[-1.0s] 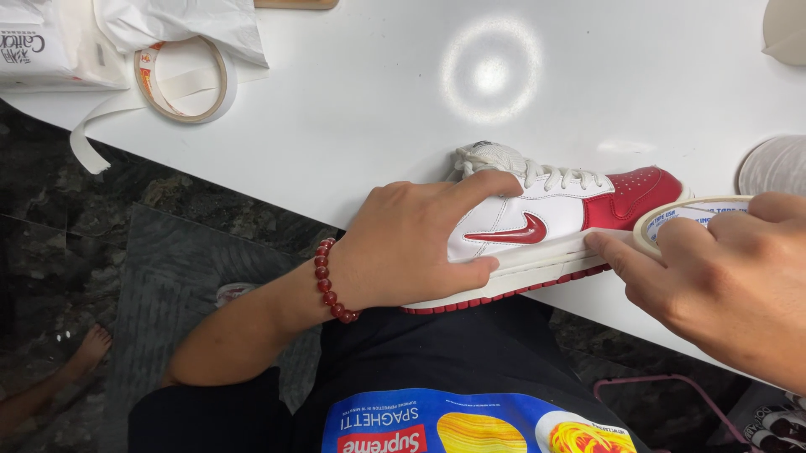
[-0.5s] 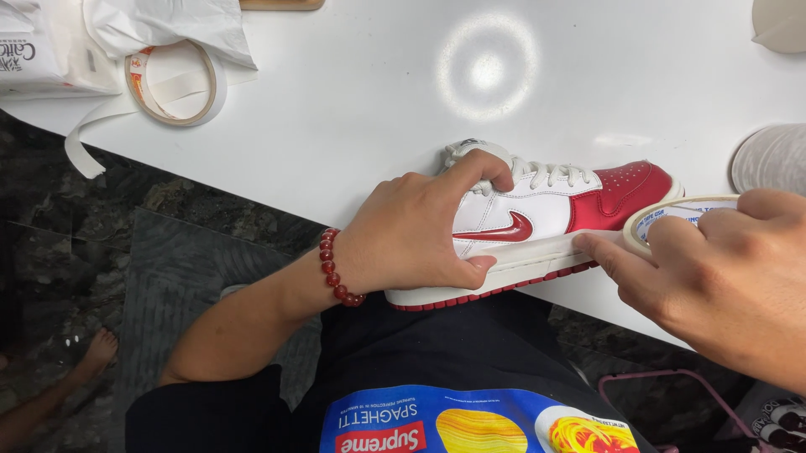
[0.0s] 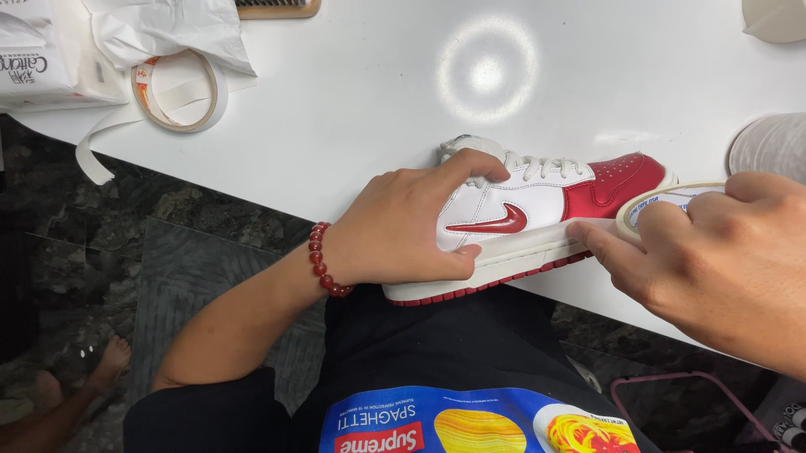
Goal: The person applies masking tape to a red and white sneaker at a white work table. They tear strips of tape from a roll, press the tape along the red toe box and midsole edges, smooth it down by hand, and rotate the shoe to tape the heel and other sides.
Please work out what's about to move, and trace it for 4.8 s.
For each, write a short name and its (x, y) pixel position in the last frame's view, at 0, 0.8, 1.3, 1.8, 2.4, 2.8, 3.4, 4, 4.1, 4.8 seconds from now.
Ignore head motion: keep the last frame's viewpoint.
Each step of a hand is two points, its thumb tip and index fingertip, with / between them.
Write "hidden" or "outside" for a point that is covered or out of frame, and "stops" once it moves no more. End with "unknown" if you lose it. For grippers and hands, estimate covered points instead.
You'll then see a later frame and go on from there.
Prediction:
red and white sneaker: (516, 223) (518, 225) (514, 229) (513, 227) (514, 227) (507, 230) (508, 231) (508, 232) (506, 236) (496, 262)
masking tape roll with blue-printed core: (693, 218) (688, 218) (688, 227) (691, 223) (697, 204) (689, 208) (695, 210) (695, 211) (687, 212) (653, 207)
left hand: (473, 258)/(499, 175) (505, 238)/(580, 157) (479, 256)/(585, 161) (471, 252)/(571, 158) (499, 256)/(564, 155) (492, 263)/(565, 164) (490, 267)/(567, 168) (480, 275)/(579, 169) (482, 273)/(571, 174) (553, 291)/(621, 183)
right hand: (644, 262)/(579, 221) (637, 257)/(576, 218) (637, 262)/(566, 225) (640, 263)/(570, 221) (640, 249)/(588, 212) (640, 266)/(579, 228) (634, 266)/(610, 237) (637, 266)/(598, 237) (631, 266)/(587, 233) (671, 243)/(638, 220)

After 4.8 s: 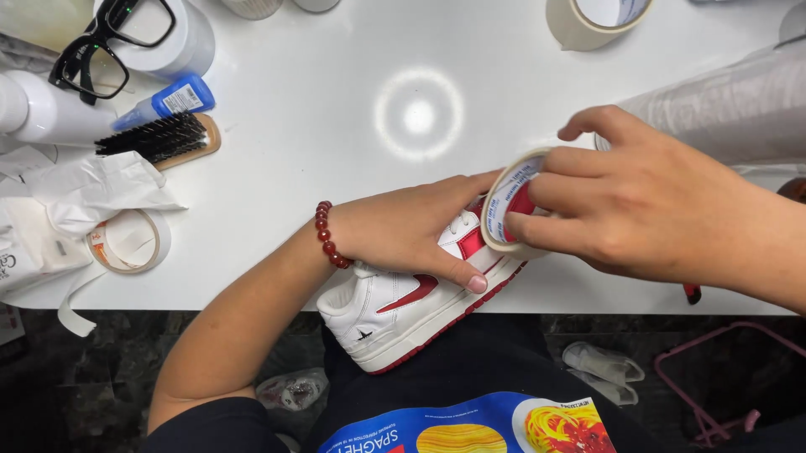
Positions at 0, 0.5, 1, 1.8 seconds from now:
masking tape roll with blue-printed core: (526, 201) (534, 198) (536, 205) (568, 196)
left hand: (473, 299)/(514, 183) (503, 268)/(554, 126) (510, 280)/(524, 145) (401, 301)/(347, 250)
right hand: (555, 227)/(516, 217) (564, 218)/(602, 152) (497, 286)/(574, 202) (482, 252)/(494, 223)

